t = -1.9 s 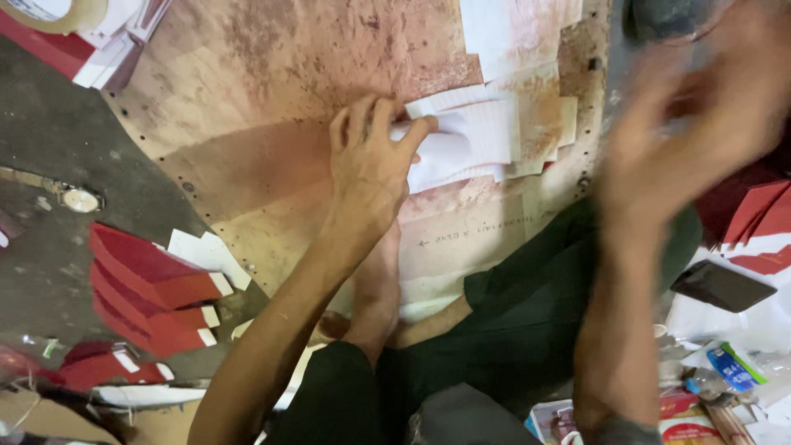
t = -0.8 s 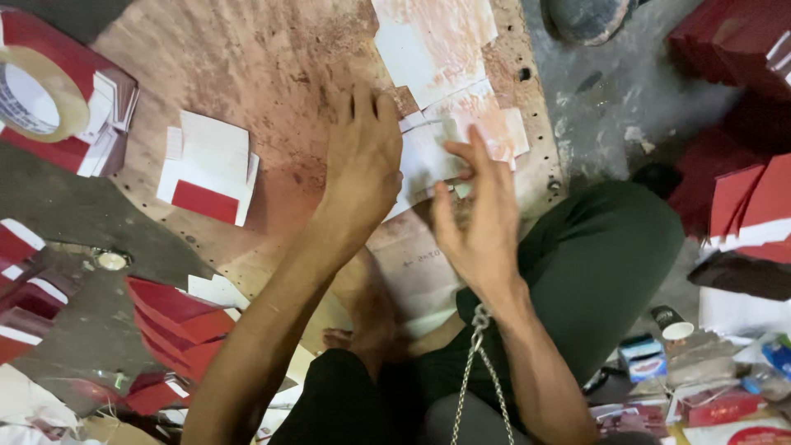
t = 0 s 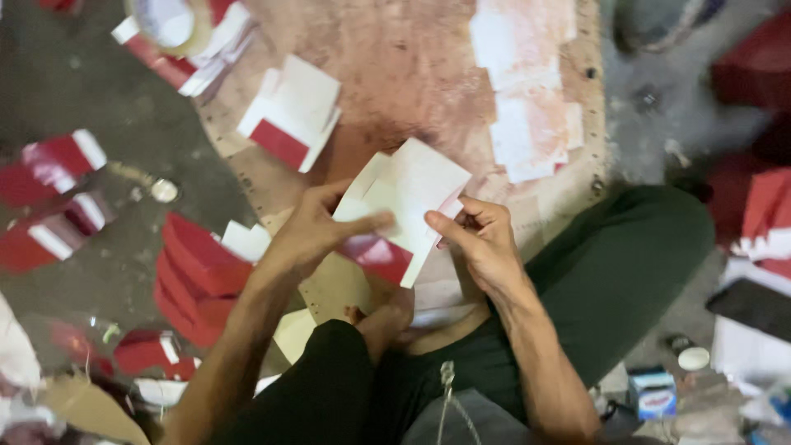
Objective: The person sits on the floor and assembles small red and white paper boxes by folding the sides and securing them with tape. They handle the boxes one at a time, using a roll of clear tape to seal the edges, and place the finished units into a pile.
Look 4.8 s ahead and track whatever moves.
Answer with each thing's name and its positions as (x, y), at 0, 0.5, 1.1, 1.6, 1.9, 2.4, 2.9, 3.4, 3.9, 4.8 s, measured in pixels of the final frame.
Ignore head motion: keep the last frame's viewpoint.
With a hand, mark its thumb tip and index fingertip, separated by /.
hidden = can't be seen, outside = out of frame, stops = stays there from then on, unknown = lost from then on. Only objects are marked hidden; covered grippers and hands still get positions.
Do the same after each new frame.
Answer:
stack of red and white box blanks: (398, 210) (380, 219) (348, 199) (378, 210) (357, 186) (351, 182) (352, 187) (369, 195) (367, 212) (361, 207)
left hand: (382, 223)/(390, 204) (360, 248)/(348, 218) (320, 261)/(310, 223) (356, 226)/(347, 199) (342, 206)/(331, 179) (343, 218)/(336, 201) (341, 228)/(338, 216) (342, 222)/(343, 212) (350, 232)/(347, 219) (343, 240)/(335, 215)
right hand: (434, 220)/(431, 212) (378, 226)/(394, 205) (435, 255)/(431, 236) (412, 201)/(408, 185) (394, 194)/(391, 173) (400, 215)/(400, 197) (398, 230)/(400, 215) (407, 222)/(403, 208) (402, 218)/(397, 203) (389, 229)/(389, 231)

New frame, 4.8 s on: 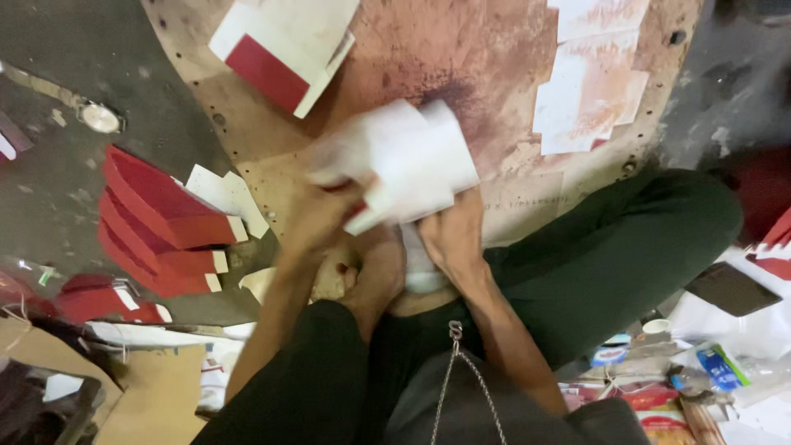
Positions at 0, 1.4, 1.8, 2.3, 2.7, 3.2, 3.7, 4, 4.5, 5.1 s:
stack of red and white box blanks: (398, 163) (381, 125) (397, 151) (385, 140) (397, 175) (394, 165) (401, 171) (395, 139) (387, 132) (397, 122)
left hand: (374, 201)/(365, 168) (382, 201)/(370, 170) (384, 178)/(369, 148) (385, 182)/(369, 159) (387, 190)/(373, 166) (383, 166)/(367, 137) (388, 187)/(371, 157) (390, 183)/(376, 155) (376, 144)/(359, 116) (379, 170)/(365, 152)
right hand: (430, 196)/(426, 197) (435, 185)/(437, 178) (435, 172)/(440, 151) (429, 190)/(432, 169) (441, 168)/(442, 137) (437, 157)/(442, 121) (443, 164)/(450, 128) (436, 172)/(437, 144) (427, 171)/(430, 141) (435, 202)/(441, 187)

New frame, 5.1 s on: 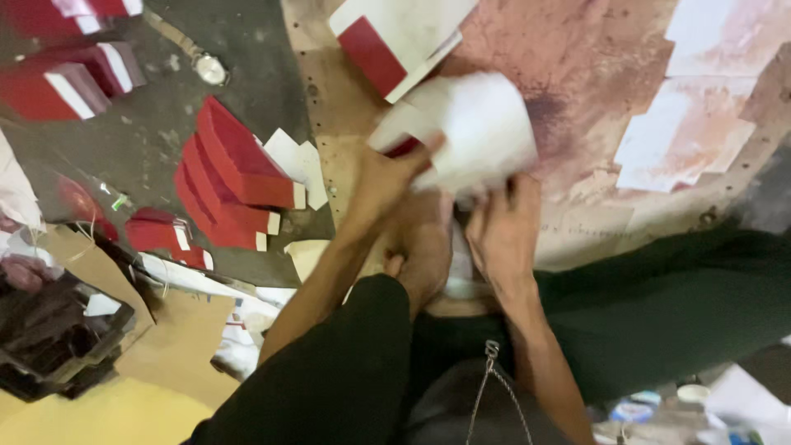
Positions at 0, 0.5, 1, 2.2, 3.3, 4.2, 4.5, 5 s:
stack of red and white box blanks: (457, 133) (427, 127) (448, 176) (457, 132) (447, 136) (459, 175) (445, 151) (459, 178)
left hand: (432, 177)/(419, 158) (408, 178)/(404, 159) (417, 199)/(411, 180) (448, 196)/(427, 174) (435, 168)/(426, 157) (442, 179)/(422, 163) (416, 167)/(408, 141) (424, 170)/(420, 161)
right hand: (484, 215)/(492, 202) (469, 197)/(479, 171) (477, 246)/(482, 228) (485, 185)/(494, 155) (468, 221)/(481, 193) (510, 199)/(518, 185) (456, 214)/(483, 191) (479, 213)/(482, 184)

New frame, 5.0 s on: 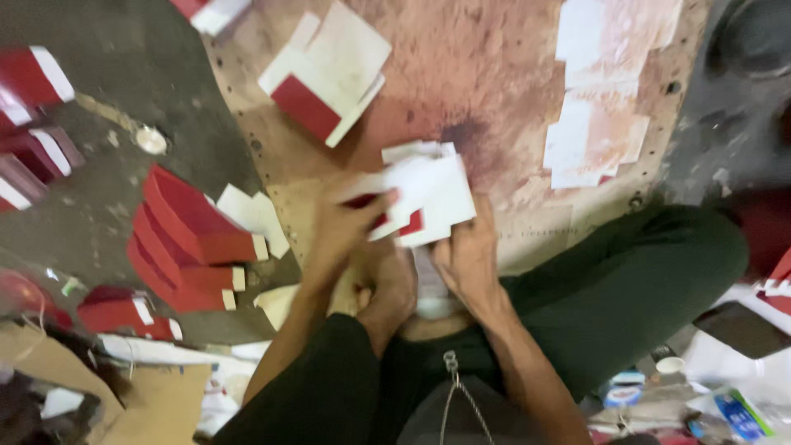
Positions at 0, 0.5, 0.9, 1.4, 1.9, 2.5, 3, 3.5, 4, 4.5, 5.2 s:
stack of red and white box blanks: (325, 74) (325, 74) (325, 74) (325, 74) (325, 74) (325, 69) (377, 178) (402, 196) (389, 177) (397, 208) (387, 167)
stack of red and white box blanks: (418, 195) (408, 183) (401, 179) (427, 193) (399, 194) (398, 235) (398, 235) (398, 235) (398, 235) hidden hidden
left hand: (386, 191)/(382, 184) (387, 190)/(375, 178) (395, 184)/(388, 176) (412, 199)/(401, 160) (423, 212)/(422, 169) (333, 112)/(313, 95) (362, 197)/(362, 181) (376, 226)/(378, 190) (356, 237)/(359, 197) (377, 224)/(373, 207) (393, 238)/(383, 209)
right hand: (441, 226)/(441, 199) (428, 214)/(433, 195) (432, 217)/(444, 197) (441, 229)/(438, 201) (441, 164)/(463, 128) (354, 92)/(388, 57) (417, 193)/(421, 178) (426, 199)/(447, 198) (439, 302)/(449, 279) (437, 238)/(440, 216) (441, 237)/(444, 218)

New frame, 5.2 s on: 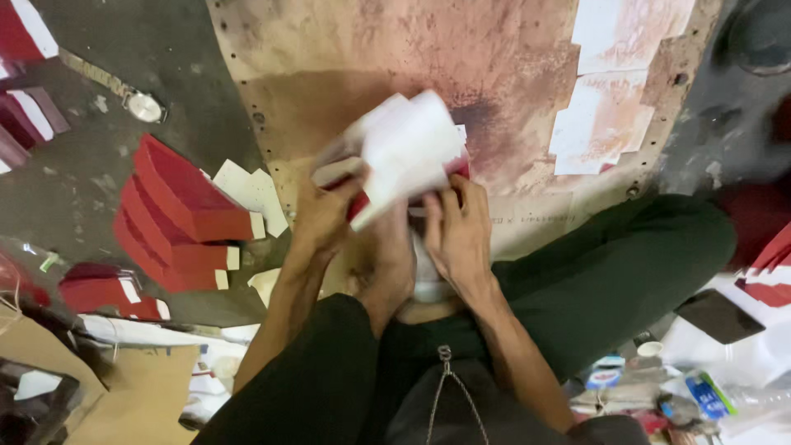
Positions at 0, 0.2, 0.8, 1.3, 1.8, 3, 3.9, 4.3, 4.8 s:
stack of red and white box blanks: (389, 157) (390, 163) (406, 219) (406, 220) (401, 214) (409, 216) (397, 212) (380, 149) (379, 155)
right hand: (441, 225)/(444, 207) (438, 220)/(443, 197) (446, 221)/(446, 195) (439, 211)/(439, 196) (433, 210)/(442, 182) (433, 219)/(447, 191) (428, 223)/(438, 195) (432, 232)/(442, 214) (430, 234)/(440, 210)

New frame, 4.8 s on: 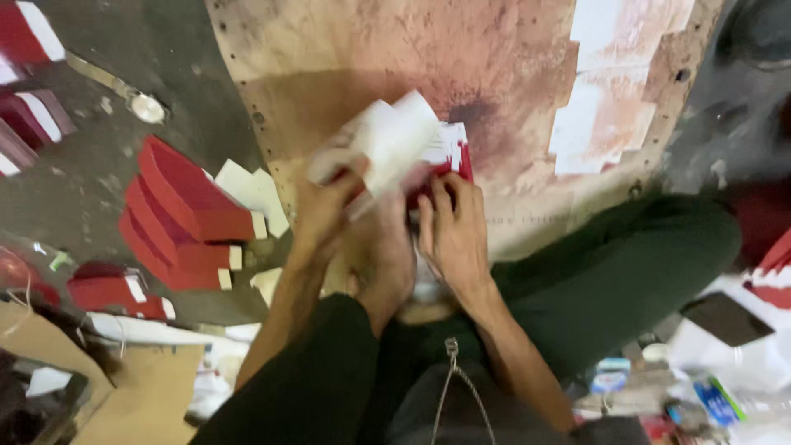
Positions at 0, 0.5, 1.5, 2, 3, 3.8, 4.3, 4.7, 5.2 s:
stack of red and white box blanks: (381, 151) (385, 154) (380, 150) (384, 175) (387, 159) (401, 191) (393, 183) (378, 171) (412, 190)
left hand: (402, 231)/(384, 203) (408, 242)/(387, 214) (401, 235)/(385, 205) (383, 201)/(375, 180) (385, 190)/(371, 175) (392, 187)/(378, 182) (376, 184)/(362, 181) (388, 201)/(384, 191) (390, 210)/(380, 204)
right hand: (430, 229)/(440, 205) (430, 225)/(441, 202) (423, 222)/(435, 192) (422, 246)/(434, 216) (421, 239)/(434, 211) (422, 238)/(432, 207) (433, 220)/(446, 208) (424, 234)/(437, 210) (461, 194)/(478, 184)

